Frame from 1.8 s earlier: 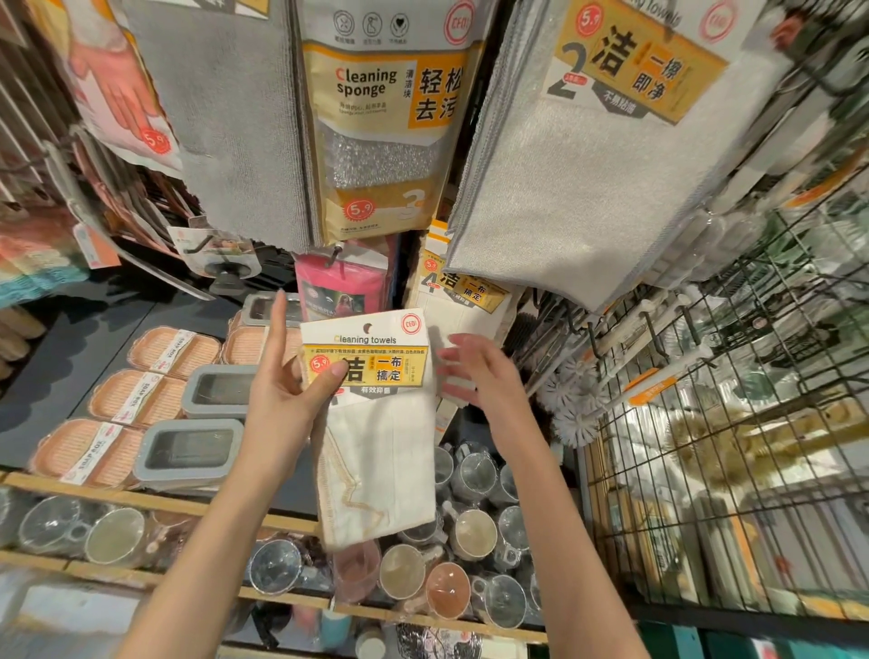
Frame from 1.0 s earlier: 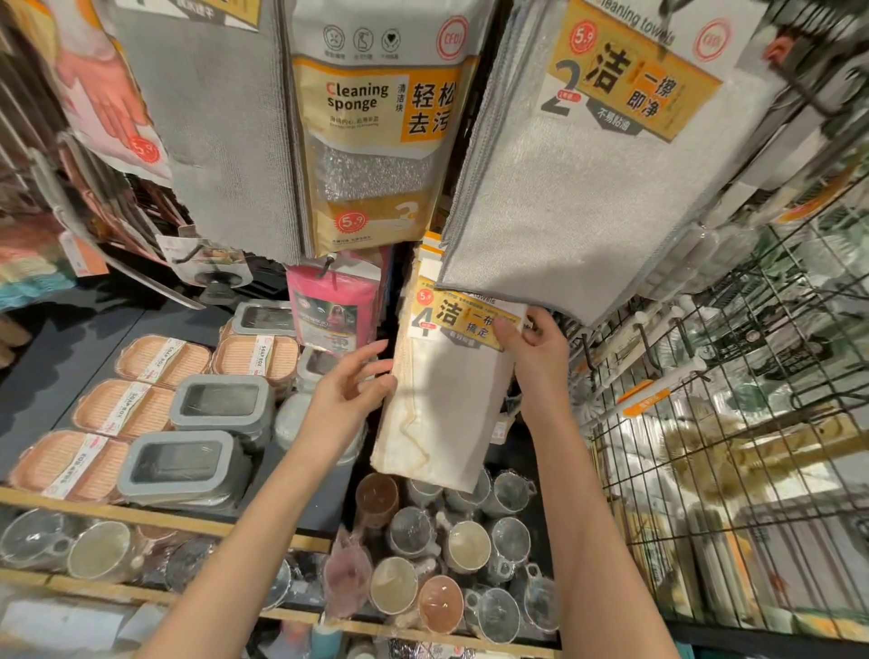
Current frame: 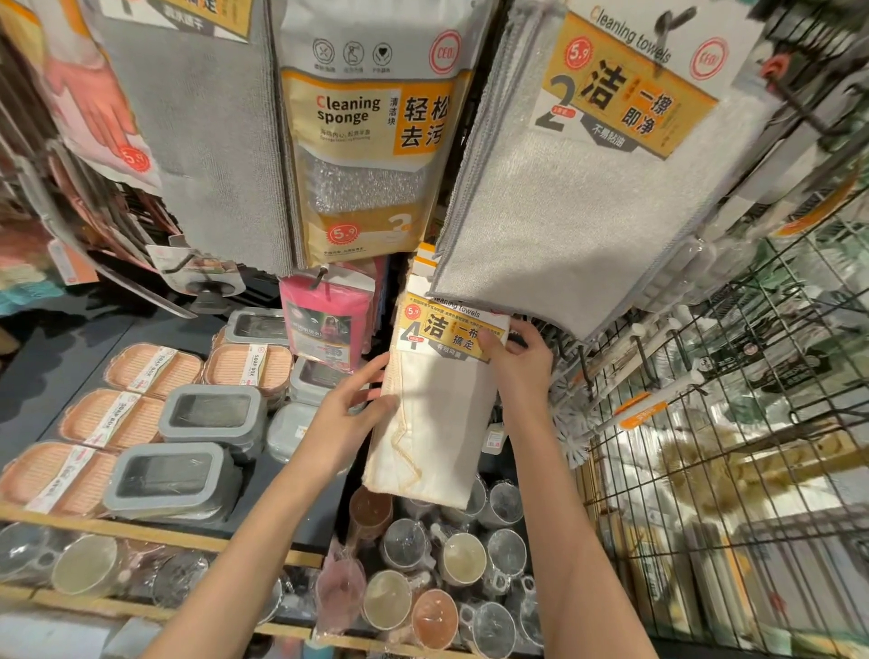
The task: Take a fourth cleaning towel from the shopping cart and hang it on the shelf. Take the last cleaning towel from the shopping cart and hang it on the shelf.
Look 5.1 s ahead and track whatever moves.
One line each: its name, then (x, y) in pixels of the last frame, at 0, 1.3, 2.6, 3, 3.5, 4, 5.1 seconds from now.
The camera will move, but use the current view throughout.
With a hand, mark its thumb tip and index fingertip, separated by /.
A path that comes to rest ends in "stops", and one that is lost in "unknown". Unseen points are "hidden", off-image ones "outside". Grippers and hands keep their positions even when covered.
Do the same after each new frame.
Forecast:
white cleaning towel pack with yellow label: (434, 397) (439, 345) (425, 339) stops
left hand: (393, 397)/(396, 352) (400, 376)/(406, 341) unknown
right hand: (480, 331)/(495, 322) (480, 312)/(497, 317) unknown

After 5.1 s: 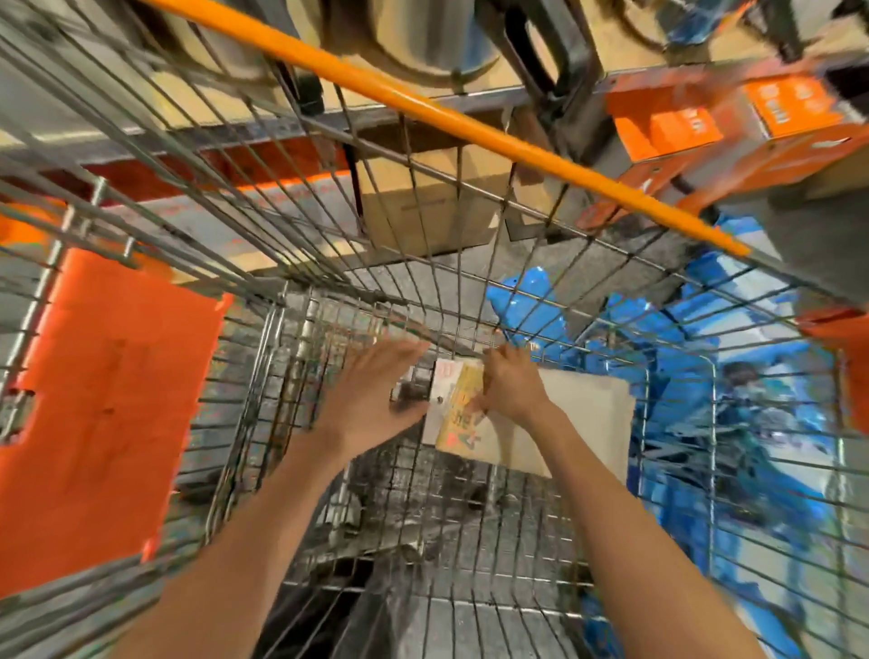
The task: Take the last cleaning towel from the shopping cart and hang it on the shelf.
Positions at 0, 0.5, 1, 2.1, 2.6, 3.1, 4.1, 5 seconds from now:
white cleaning towel pack with yellow label: (540, 419) (532, 426) (565, 476) hidden hidden hidden hidden hidden
left hand: (429, 396)/(426, 333) (454, 411)/(434, 332) (480, 363)/(493, 244) unknown
right hand: (467, 408)/(488, 356) (468, 401)/(479, 366) (508, 395)/(529, 347) unknown

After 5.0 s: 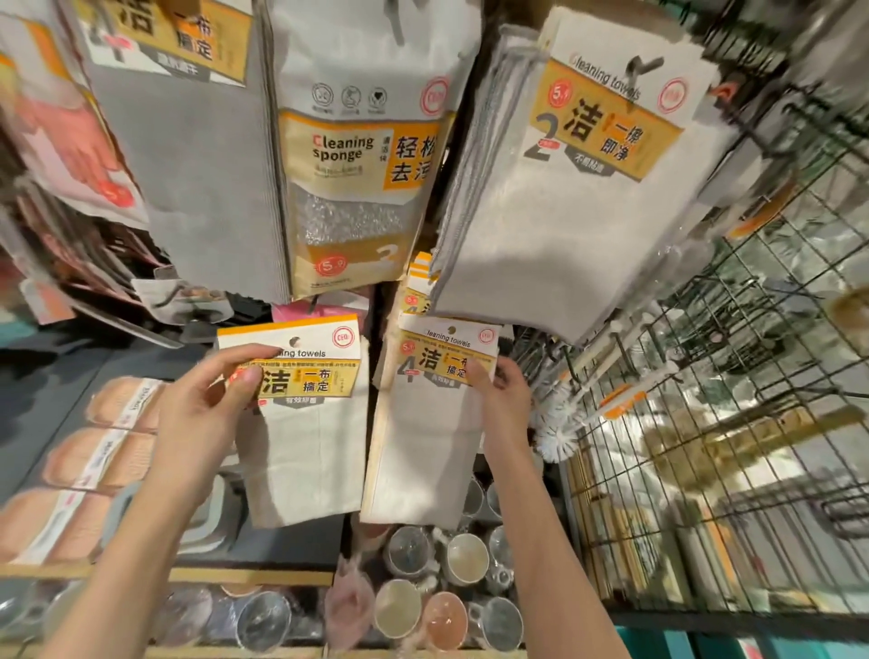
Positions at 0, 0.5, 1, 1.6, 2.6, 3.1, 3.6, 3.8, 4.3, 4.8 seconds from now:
white cleaning towel pack with yellow label: (428, 421) (428, 418) (429, 387) (434, 351) hidden hidden hidden hidden hidden hidden
white cleaning towel pack with yellow label: (301, 421) (301, 420) (308, 416) (329, 421) (438, 430) (439, 413) (442, 395) (438, 387) (435, 391) (438, 379)
left hand: (260, 363)/(281, 351) (261, 366)/(280, 354) (262, 361)/(279, 344) (289, 366)/(308, 349) (407, 369)/(415, 337) (415, 362)/(417, 312) (417, 364)/(428, 315) (415, 362)/(426, 314) (421, 356)/(427, 303) (435, 356)/(431, 307)
right hand: (470, 363)/(478, 358) (474, 348)/(481, 347) (467, 328)/(478, 329) (468, 331)/(487, 340) (483, 370)/(497, 347) (485, 346)/(500, 326) (482, 344)/(503, 332) (479, 344)/(497, 333) (482, 332)/(497, 328) (479, 325)/(494, 321)

